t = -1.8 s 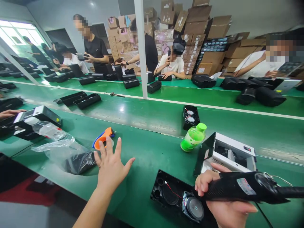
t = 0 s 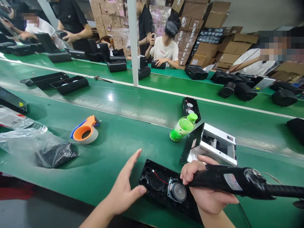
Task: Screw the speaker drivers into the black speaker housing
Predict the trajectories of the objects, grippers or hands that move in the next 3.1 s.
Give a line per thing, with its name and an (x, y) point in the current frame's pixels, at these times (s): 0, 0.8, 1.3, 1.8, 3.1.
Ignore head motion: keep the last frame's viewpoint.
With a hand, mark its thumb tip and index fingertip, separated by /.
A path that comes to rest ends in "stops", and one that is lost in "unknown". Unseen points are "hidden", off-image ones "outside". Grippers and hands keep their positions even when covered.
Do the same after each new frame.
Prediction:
black electric screwdriver: (226, 181) (205, 171) (250, 182) (281, 180) hidden
left hand: (143, 187)/(138, 152) (156, 191)/(149, 160) (154, 190)/(149, 161) (153, 189)/(148, 161) (170, 211)/(163, 177)
right hand: (261, 215)/(201, 158) (215, 194)/(184, 161) (294, 219)/(221, 154) outside/(240, 156) unknown

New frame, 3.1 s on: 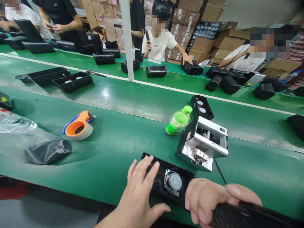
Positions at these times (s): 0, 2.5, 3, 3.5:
black electric screwdriver: hidden hidden (244, 170) (223, 162)
left hand: (165, 199)/(158, 168) (153, 191)/(147, 163) (143, 166)/(149, 162) (152, 164)/(154, 164)

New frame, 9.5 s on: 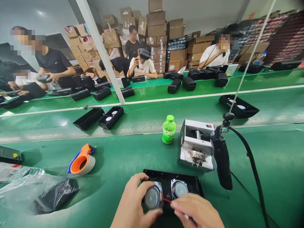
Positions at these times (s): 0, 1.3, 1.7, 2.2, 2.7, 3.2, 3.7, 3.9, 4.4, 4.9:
round silver speaker driver: (153, 196) (163, 182) stops
left hand: (155, 209)/(153, 189) (157, 196)/(160, 183) (158, 195)/(160, 183) (158, 192)/(159, 183) (159, 193)/(160, 180) (156, 193)/(161, 182) (156, 191)/(161, 182) (156, 191)/(161, 182) (156, 192)/(162, 182) (156, 192)/(162, 180)
right hand: (180, 206)/(175, 202) (187, 196)/(182, 196) stops

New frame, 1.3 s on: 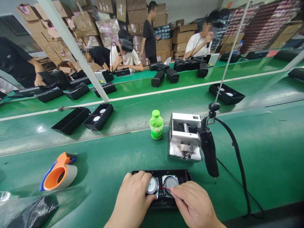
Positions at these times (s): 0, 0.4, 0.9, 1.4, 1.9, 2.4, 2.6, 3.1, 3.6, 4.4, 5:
right hand: (177, 192)/(172, 194) (178, 191)/(172, 193) (177, 191)/(172, 194) (177, 192)/(172, 194) (176, 192)/(172, 194) (177, 192)/(173, 193) (177, 191)/(173, 192) (178, 191)/(173, 193) (178, 191)/(174, 194) (178, 191)/(173, 194) (186, 204)/(183, 187)

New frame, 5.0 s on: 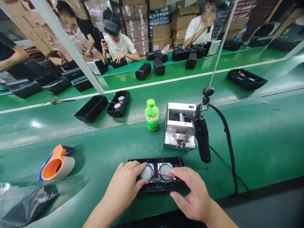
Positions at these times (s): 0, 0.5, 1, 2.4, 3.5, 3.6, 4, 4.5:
black electric screwdriver: (202, 138) (205, 140) (269, 135) (182, 146) (169, 155) (168, 155) (167, 157) (212, 138)
round silver speaker driver: (147, 172) (150, 179) stops
left hand: (143, 180)/(147, 165) (141, 189)/(136, 161) (150, 190)/(150, 170) (161, 189)/(158, 171) stops
right hand: (178, 187)/(176, 173) (199, 140)/(201, 127) outside/(237, 118) (217, 156)/(166, 138) (190, 171)/(156, 154) (190, 170)/(156, 153) (182, 174)/(154, 151) (281, 168)/(194, 129)

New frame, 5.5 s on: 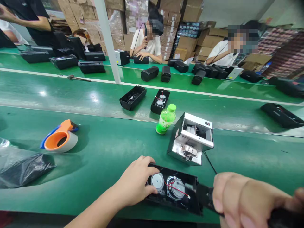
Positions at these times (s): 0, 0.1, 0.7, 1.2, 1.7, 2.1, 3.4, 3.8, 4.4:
black electric screwdriver: hidden hidden (210, 197) (206, 198) (195, 207) (195, 208) hidden (241, 142) hidden
left hand: (156, 194)/(159, 174) (156, 194)/(159, 175) (155, 193)/(159, 176) (155, 193)/(159, 176) (156, 194)/(159, 177) (156, 193)/(158, 177) (158, 193)/(161, 174) (160, 194)/(151, 153) (163, 208)/(153, 155)

